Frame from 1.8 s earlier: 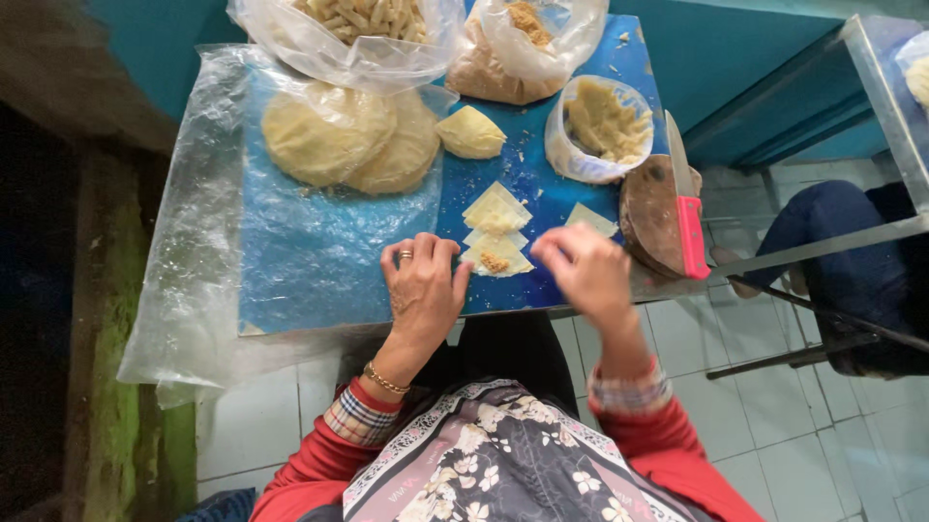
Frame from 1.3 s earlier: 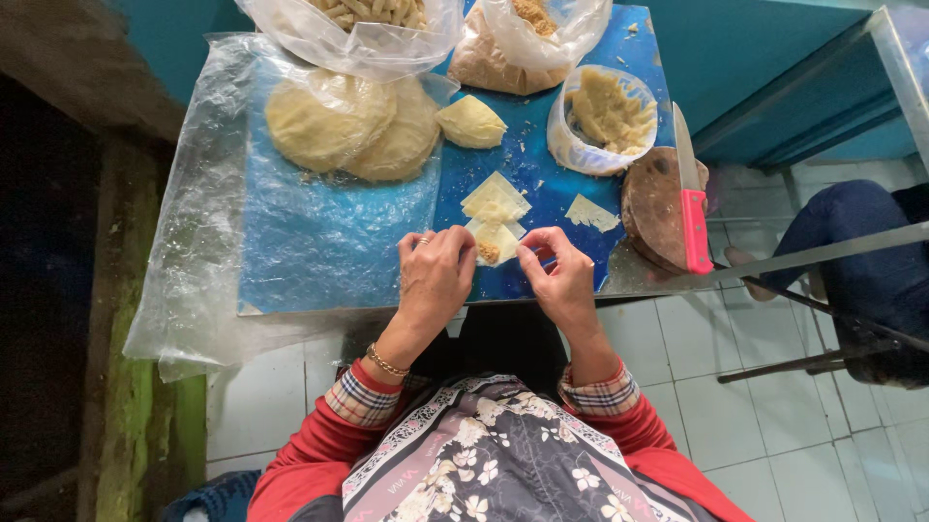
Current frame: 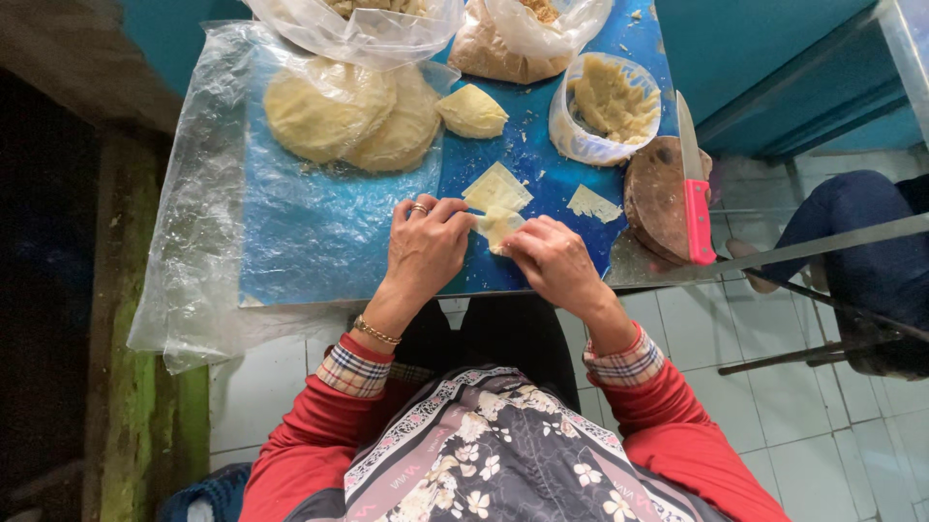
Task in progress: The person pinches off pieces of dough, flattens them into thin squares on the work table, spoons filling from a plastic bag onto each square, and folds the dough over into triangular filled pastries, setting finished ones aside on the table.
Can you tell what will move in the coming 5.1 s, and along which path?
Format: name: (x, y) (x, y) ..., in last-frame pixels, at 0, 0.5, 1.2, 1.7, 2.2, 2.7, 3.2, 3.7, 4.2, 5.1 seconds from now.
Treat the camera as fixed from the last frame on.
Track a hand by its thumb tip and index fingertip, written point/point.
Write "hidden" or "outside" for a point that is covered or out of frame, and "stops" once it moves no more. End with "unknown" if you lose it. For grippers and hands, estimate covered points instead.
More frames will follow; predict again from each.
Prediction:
small thin pastry wrapper: (501, 236) (505, 259) (502, 255) (500, 257) (503, 259) (503, 254) (500, 248) (502, 152) hidden hidden
left hand: (466, 227)/(470, 225) (469, 222)/(465, 220) (502, 279)/(499, 273) (494, 269)/(496, 258) (500, 273)/(494, 273) (494, 266)/(497, 267) (486, 254)/(495, 233) (468, 235)/(478, 229) (461, 253)/(467, 233) (460, 251)/(467, 236)
right hand: (509, 253)/(509, 247) (511, 275)/(510, 271) (507, 269)/(509, 262) (505, 266)/(510, 258) (511, 275)/(513, 269) (509, 268)/(512, 260) (508, 270)/(507, 245) (517, 167)/(517, 140) (482, 213)/(485, 203) (490, 225)/(497, 219)

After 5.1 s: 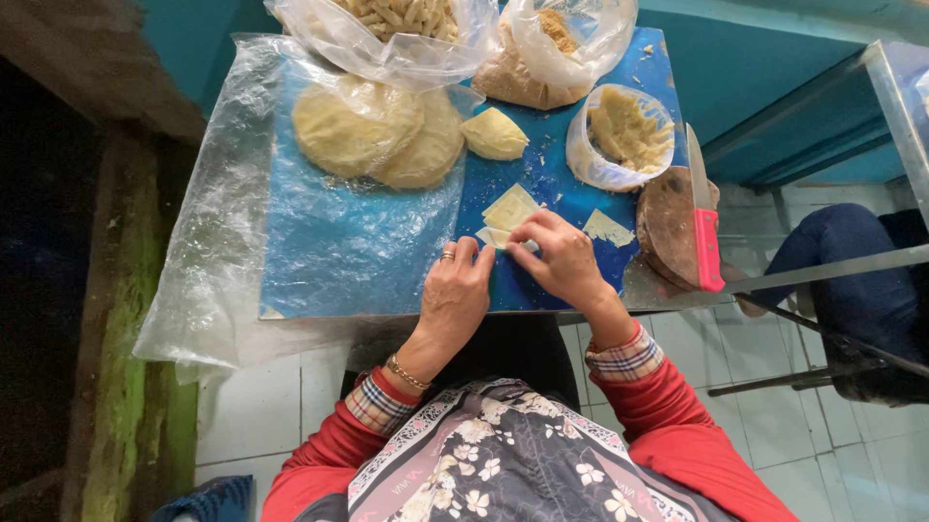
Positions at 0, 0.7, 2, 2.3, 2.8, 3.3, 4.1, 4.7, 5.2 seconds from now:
small thin pastry wrapper: (496, 239) (500, 241) (507, 235) (503, 239) (511, 243) (513, 252) stops
small plastic spoon: hidden hidden hidden hidden hidden hidden hidden (573, 28) (584, 110)
left hand: (479, 270)/(486, 255) (478, 267)/(485, 256) (474, 266)/(482, 256) (486, 266)/(497, 246) (482, 271)/(493, 254) (475, 273)/(485, 261) (477, 279)/(484, 264) (478, 279)/(483, 260) (513, 300)/(519, 267)
right hand: (509, 245)/(516, 239) (515, 238)/(521, 236) (516, 230)/(518, 228) (513, 238)/(517, 235) (518, 208)/(523, 205) (546, 261)/(546, 257) (560, 53)/(564, 51) (603, 24)/(589, 25) (622, 116)/(608, 117)

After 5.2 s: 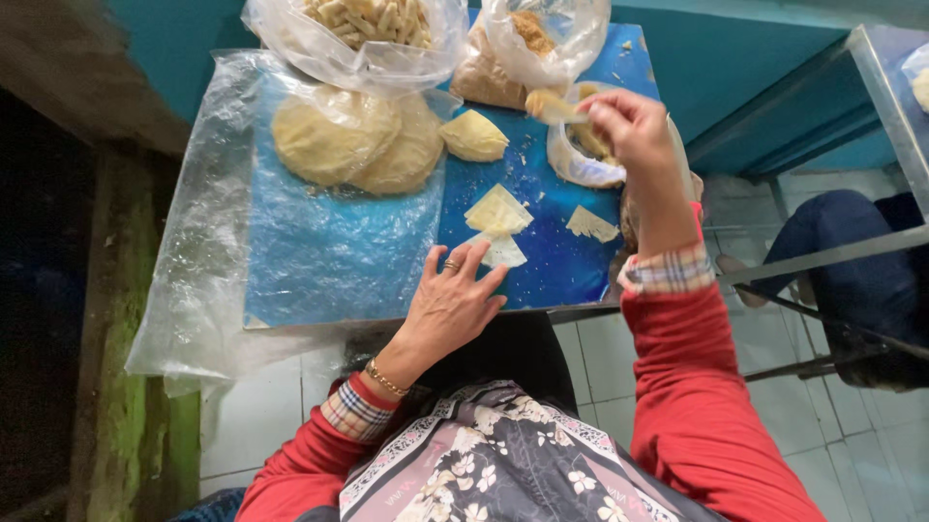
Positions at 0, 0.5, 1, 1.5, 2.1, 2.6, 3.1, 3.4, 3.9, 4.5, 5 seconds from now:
small plastic spoon: (557, 109) (524, 242) (517, 242) (574, 22) (566, 38) (560, 51) stops
left hand: (499, 300)/(502, 268) (484, 270)/(495, 246) (472, 262)/(478, 247) (466, 250)/(463, 246) (474, 248)/(466, 245) (481, 249)/(475, 246) (488, 251)/(482, 247) (490, 261)/(488, 252) (488, 252)/(487, 251) (489, 274)/(487, 274) (495, 273)/(490, 273)
right hand: (599, 113)/(585, 114) (546, 243)/(538, 235) (554, 254)/(537, 238) (617, 17)/(608, 18) (527, 240)/(532, 238) (521, 262)/(531, 249) (511, 257)/(520, 248) (497, 271)/(509, 246) (496, 258)/(500, 248) (501, 282)/(503, 275) (500, 277)/(504, 269)

